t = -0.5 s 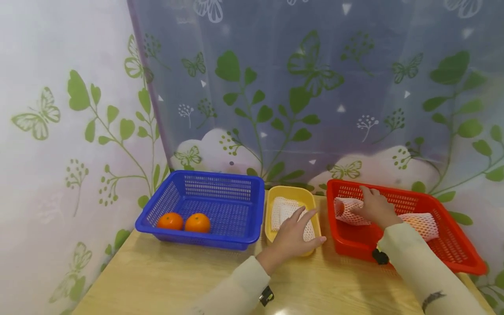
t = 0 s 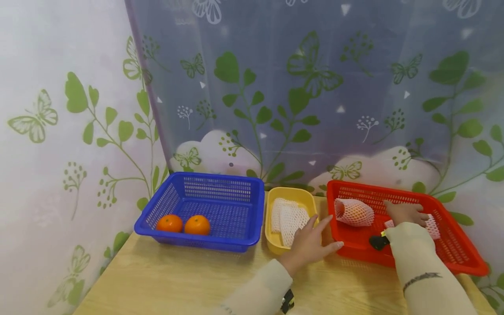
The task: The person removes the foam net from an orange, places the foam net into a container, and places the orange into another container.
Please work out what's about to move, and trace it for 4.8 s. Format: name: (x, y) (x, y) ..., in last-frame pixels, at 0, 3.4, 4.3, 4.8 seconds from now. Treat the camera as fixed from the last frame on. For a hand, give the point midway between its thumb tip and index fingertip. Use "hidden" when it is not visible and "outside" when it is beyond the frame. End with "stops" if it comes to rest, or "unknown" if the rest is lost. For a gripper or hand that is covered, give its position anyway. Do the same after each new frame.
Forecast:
orange: (414, 226) (369, 207) (311, 229) (299, 242)
white foam net: (417, 227) (369, 206) (309, 232) (297, 246)
left hand: (333, 225) (328, 221) (291, 201) (283, 224)
right hand: (397, 201) (371, 187) (313, 210) (298, 228)

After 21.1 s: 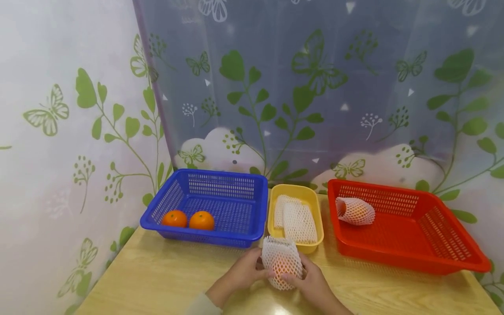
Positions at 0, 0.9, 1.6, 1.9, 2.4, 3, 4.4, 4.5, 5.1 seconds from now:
white foam net: (282, 262) (288, 263) (284, 262) (285, 262) (284, 265) (284, 262) (286, 255) (286, 254) (283, 249)

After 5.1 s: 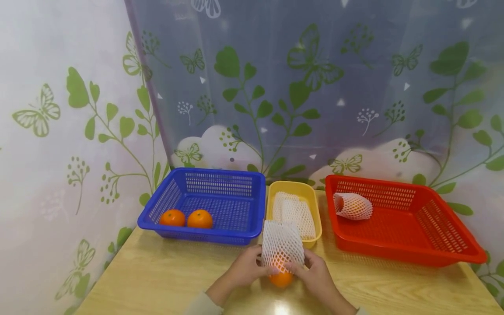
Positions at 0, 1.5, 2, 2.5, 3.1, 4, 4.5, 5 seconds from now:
orange: (281, 270) (281, 267) (281, 267) (281, 267) (281, 267) (278, 269) (274, 268) (270, 282)
white foam net: (282, 246) (295, 224) (291, 210) (291, 213) (286, 214) (289, 211) (294, 211) (294, 211)
left hand: (276, 255) (283, 257) (283, 258) (283, 258) (283, 258) (281, 260) (275, 261) (272, 269)
right hand: (285, 250) (296, 231) (296, 212) (298, 206) (291, 209) (274, 204) (257, 210) (256, 211)

